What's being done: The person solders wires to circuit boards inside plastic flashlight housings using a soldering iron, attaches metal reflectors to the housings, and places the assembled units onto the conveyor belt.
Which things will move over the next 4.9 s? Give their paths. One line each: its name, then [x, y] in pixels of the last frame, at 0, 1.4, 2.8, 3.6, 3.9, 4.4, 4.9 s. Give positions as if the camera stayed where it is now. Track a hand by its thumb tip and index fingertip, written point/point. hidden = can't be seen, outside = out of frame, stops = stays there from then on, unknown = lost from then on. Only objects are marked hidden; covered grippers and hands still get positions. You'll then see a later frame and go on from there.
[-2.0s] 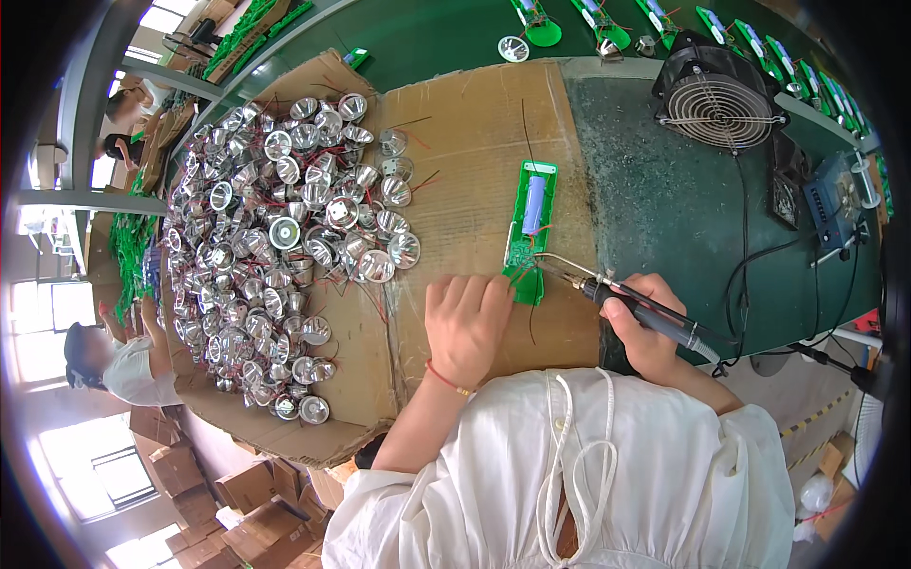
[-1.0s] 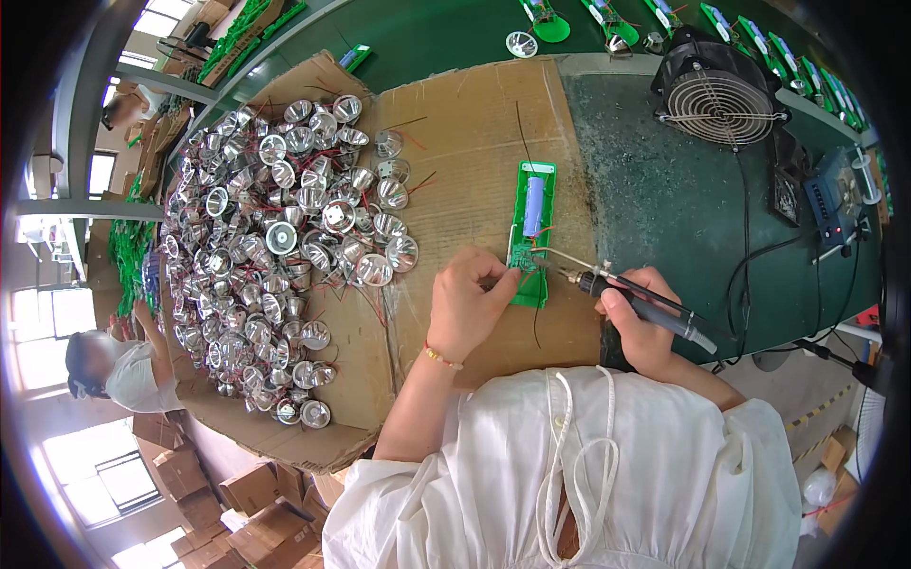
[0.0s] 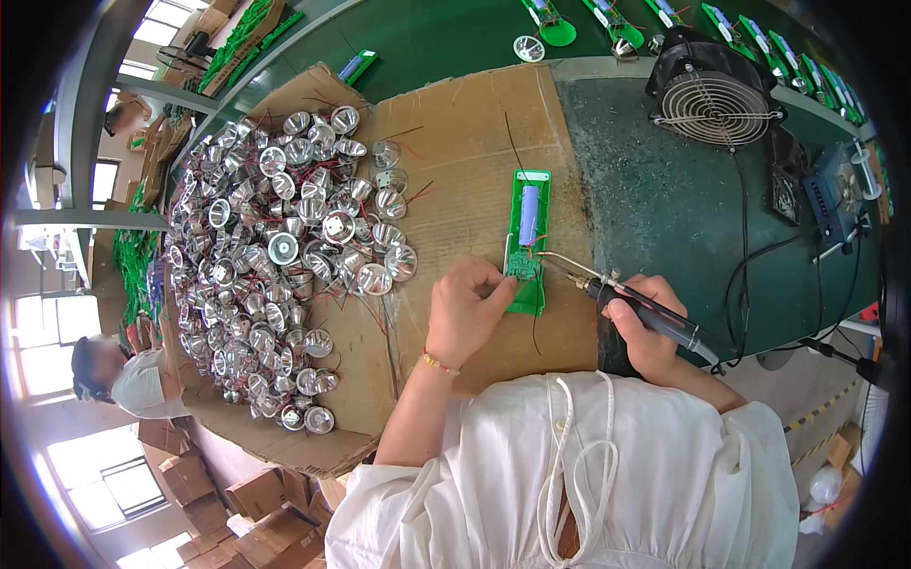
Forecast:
soldering iron with solder feed tube: [643, 312] [679, 285] [681, 271] [645, 326] [636, 329] [649, 327] [650, 324]
green flashlight housing with battery: [357, 67] [390, 37] [514, 263] stops
left hand: [510, 281]/[501, 284] [398, 54]/[380, 11] [411, 193]/[408, 195] [508, 315]/[503, 316] [512, 309]/[506, 313] [513, 307]/[505, 311] [511, 315]/[502, 307]
right hand: [613, 301]/[622, 292] [639, 273]/[652, 266] [652, 250]/[655, 247] [606, 326]/[619, 314] [601, 326]/[613, 317] [614, 318]/[624, 310] [616, 315]/[627, 306]

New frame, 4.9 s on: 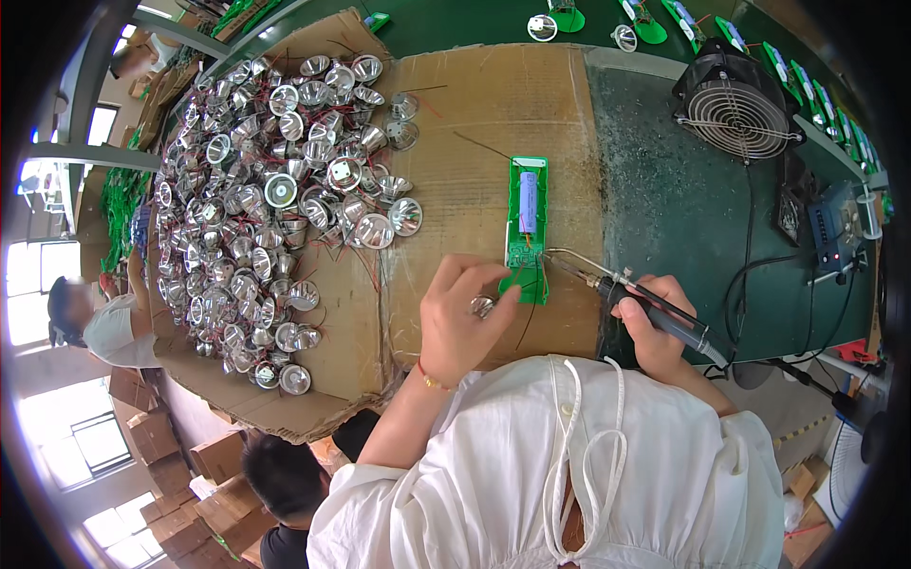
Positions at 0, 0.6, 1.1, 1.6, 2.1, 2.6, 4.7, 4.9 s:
soldering iron with solder feed tube: [655, 312] [638, 304] [651, 301] [673, 288] [682, 283] [676, 287] [654, 305] [655, 305]
green flashlight housing with battery: [527, 229] [527, 229] [527, 229] [527, 229] [494, 16] [558, 4] stops
green flashlight housing with battery: [376, 21] [376, 21] [376, 21] [376, 21] [376, 21] outside [542, 209] [542, 209]
silver reflector with wires: [483, 306] [487, 289] [502, 323] [494, 319] [477, 67] [528, 28] stops
left hand: [514, 284]/[506, 275] [510, 271]/[502, 275] [512, 272]/[504, 276] [505, 272]/[494, 275] [471, 33]/[465, 36] [399, 0]/outside [520, 261]/[512, 265] [520, 259]/[511, 264]
right hand: [623, 298]/[633, 290] [605, 294]/[615, 289] [617, 287]/[624, 282] [645, 268]/[651, 265] [642, 260]/[654, 257] [640, 273]/[656, 262] [620, 289]/[630, 282] [626, 292]/[636, 284]

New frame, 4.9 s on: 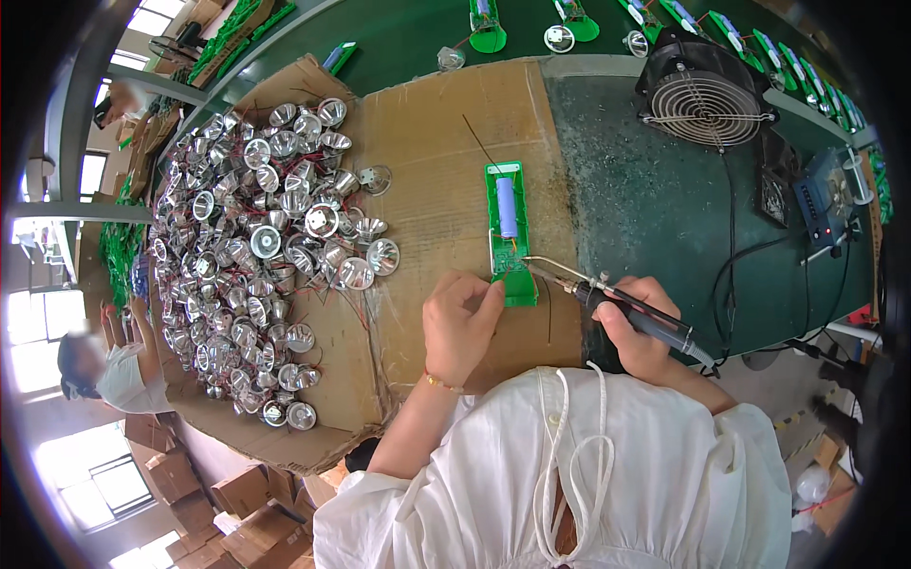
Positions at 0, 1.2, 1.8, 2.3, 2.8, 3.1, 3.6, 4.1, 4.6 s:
soldering iron with solder feed tube: [633, 314] [625, 310] [625, 306] [625, 299] [644, 279] [643, 282] [667, 284] [666, 299] [659, 267]
green flashlight housing with battery: [510, 233] [510, 233] [510, 233] [510, 233] [510, 233] [468, 191] [446, 22] [473, 17] [473, 17]
green flashlight housing with battery: [339, 57] [339, 57] [339, 57] [339, 57] [339, 57] [339, 57] [339, 57] [365, 48] [467, 277]
silver reflector with wires: hidden hidden [476, 295] [489, 304] [504, 314] [461, 278] [433, 53] [445, 51] [445, 51]
left hand: [497, 284]/[489, 289] [500, 277]/[494, 282] [499, 274]/[494, 281] [461, 271]/[456, 288] [456, 272]/[453, 272] [432, 232]/[420, 251] [424, 45]/[420, 55] [379, 44]/[358, 39] [484, 268]/[440, 199]
right hand: [602, 305]/[613, 296] [593, 303]/[605, 296] [593, 293]/[603, 286] [593, 287]/[599, 282] [613, 258]/[618, 254] [613, 262]/[617, 257] [629, 267]/[640, 266] [626, 281]/[638, 274] [632, 250]/[637, 252]

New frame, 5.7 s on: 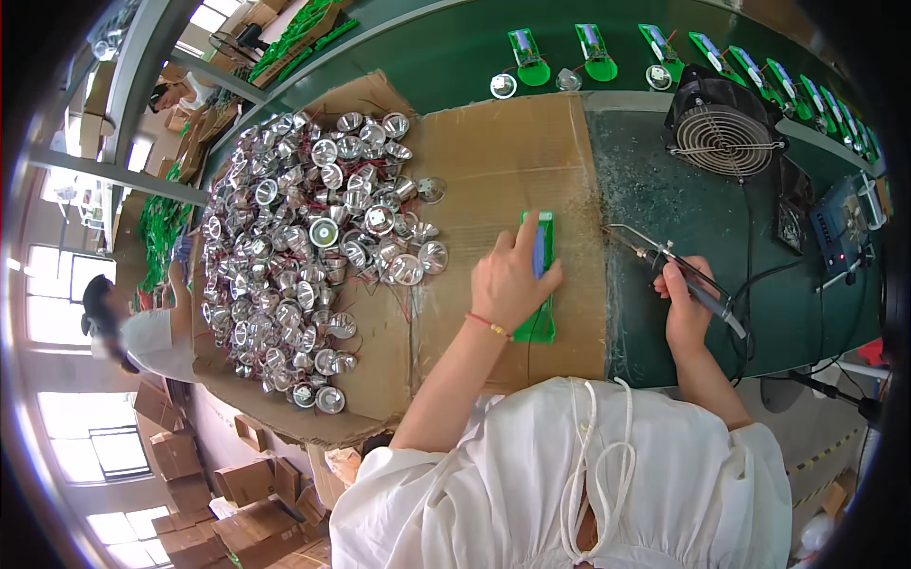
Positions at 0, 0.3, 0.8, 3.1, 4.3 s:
soldering iron with solder feed tube: [695, 287] [692, 290] [692, 289] [661, 321] [641, 333]
green flashlight housing with battery: [537, 276] [534, 61] stops
silver reflector with wires: hidden hidden [465, 255] [462, 236] [462, 236]
silver reflector with wires: hidden hidden [442, 278] [425, 272] [425, 272]
left hand: [552, 266]/[529, 219] [469, 242]/[444, 219] [454, 284]/[435, 266] [538, 302]/[532, 305] [534, 308]/[528, 317]
right hand: [669, 262]/[668, 263] [666, 264]/[665, 263] [666, 264]/[667, 263] [637, 320]/[644, 307] [613, 322]/[624, 317]

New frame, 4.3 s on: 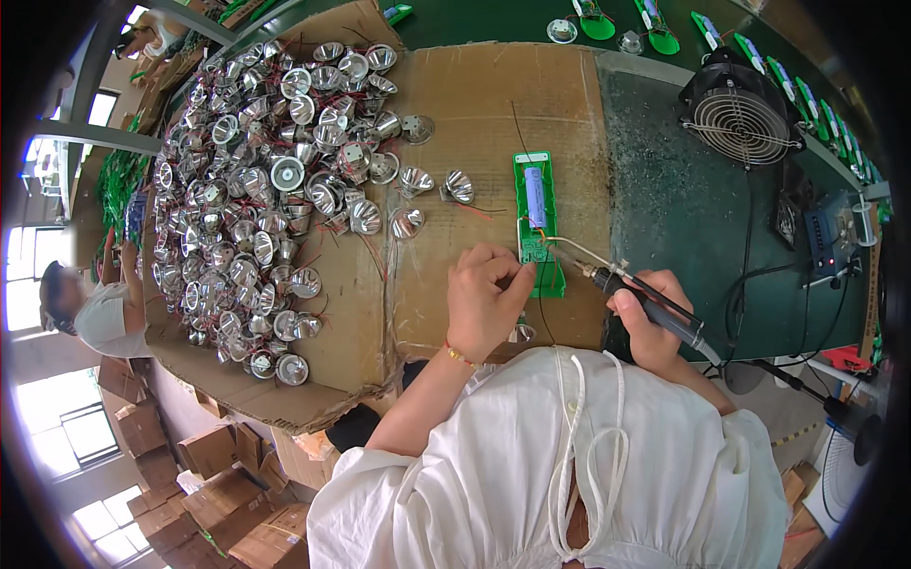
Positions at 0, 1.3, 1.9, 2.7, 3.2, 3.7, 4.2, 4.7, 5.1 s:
soldering iron with solder feed tube: [648, 306] [689, 285] [688, 284] [701, 281] [657, 304] [653, 302] [663, 308] stops
green flashlight housing with battery: [396, 14] [396, 14] [484, 15] [557, 210] stops
silver reflector with wires: [521, 331] [544, 36] stops
silver reflector with wires: [457, 186] [457, 186] [457, 186] hidden hidden [513, 264] hidden hidden hidden
left hand: [528, 268]/[520, 277] [465, 2]/outside [503, 10]/outside [487, 206]/[478, 199] [536, 250]/[526, 252] [535, 246]/[526, 250] [536, 246]/[528, 248] [551, 258]/[543, 259] [553, 258]/[544, 263]
right hand: [618, 290]/[629, 287] [650, 257]/[660, 254] [653, 266]/[666, 260] [671, 258]/[677, 254] [623, 287]/[633, 283] [622, 283]/[632, 282] [634, 292]/[645, 285] [637, 293]/[647, 287] [629, 293]/[638, 290]

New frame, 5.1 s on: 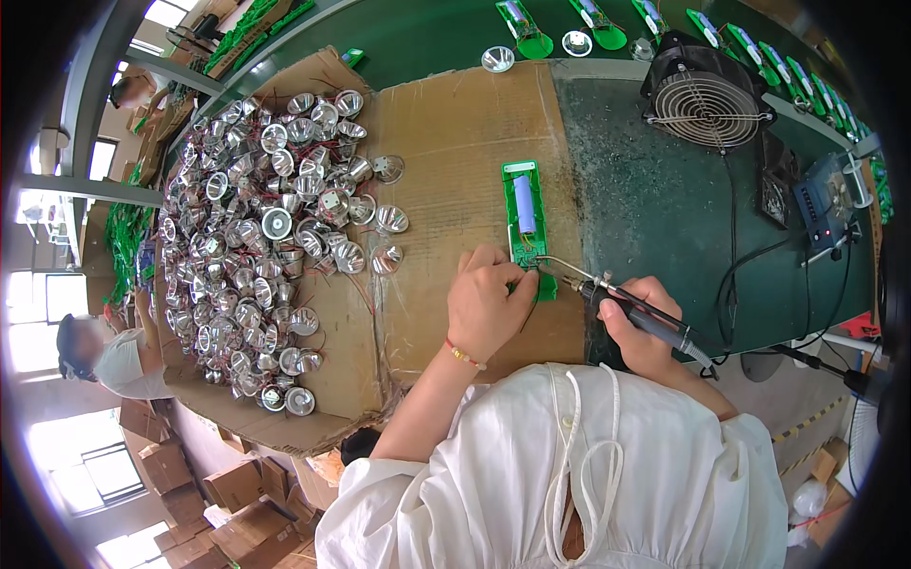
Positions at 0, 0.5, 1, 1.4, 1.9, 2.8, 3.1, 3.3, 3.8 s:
soldering iron with solder feed tube: [638, 314] [657, 313] [676, 284] [663, 280] [670, 291] [674, 259] [676, 262] [671, 264] [655, 289]
green flashlight housing with battery: [527, 230] [530, 227] [520, 205] [441, 34] [468, 15] stops
green flashlight housing with battery: [352, 57] [352, 57] [352, 57] [352, 57] [340, 72] [506, 222] stops
silver reflector with wires: hidden hidden [501, 301] [441, 75] [468, 47] stops
left hand: [530, 277]/[523, 282] [528, 275]/[521, 283] [494, 254]/[487, 262] [431, 56]/[423, 65] [370, 58]/[368, 45] [402, 226]/[374, 223] [374, 226]/[366, 223] [407, 217]/[403, 213] [463, 226]/[453, 218]
right hand: [605, 302]/[615, 297] [624, 297]/[633, 289] [638, 256]/[648, 254] [629, 262]/[640, 259] [628, 275]/[645, 269] [646, 234]/[647, 234] [648, 234]/[649, 236] [644, 243]/[648, 242] [628, 274]/[636, 271]

